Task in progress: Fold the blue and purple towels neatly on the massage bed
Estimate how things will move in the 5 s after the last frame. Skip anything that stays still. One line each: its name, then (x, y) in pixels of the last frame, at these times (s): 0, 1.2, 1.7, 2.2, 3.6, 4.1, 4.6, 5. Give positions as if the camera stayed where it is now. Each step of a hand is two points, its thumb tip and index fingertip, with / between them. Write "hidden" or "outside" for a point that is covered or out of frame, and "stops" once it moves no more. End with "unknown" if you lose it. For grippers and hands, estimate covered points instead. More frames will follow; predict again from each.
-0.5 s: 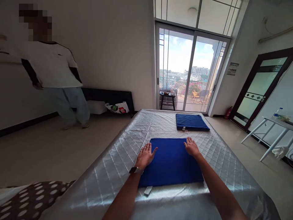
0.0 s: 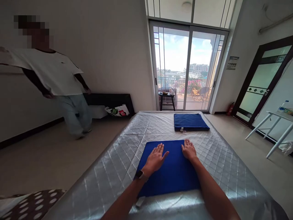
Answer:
left hand: (166, 152)/(163, 145) (156, 144)/(150, 141) (159, 142)/(153, 138) (174, 155)/(173, 148) (185, 166)/(184, 156) (149, 172)/(150, 160) unknown
right hand: (181, 144)/(184, 139) (183, 147)/(186, 141) (182, 149)/(186, 143) (182, 149)/(185, 143) (184, 166)/(186, 155) (185, 165)/(188, 156) (185, 175)/(188, 163) (185, 177)/(187, 163)

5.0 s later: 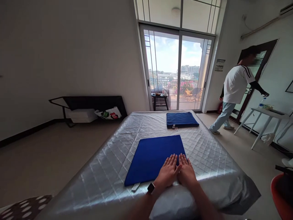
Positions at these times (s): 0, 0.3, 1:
left hand: (179, 165)/(177, 156) (147, 171)/(147, 161) (175, 166)/(175, 157)

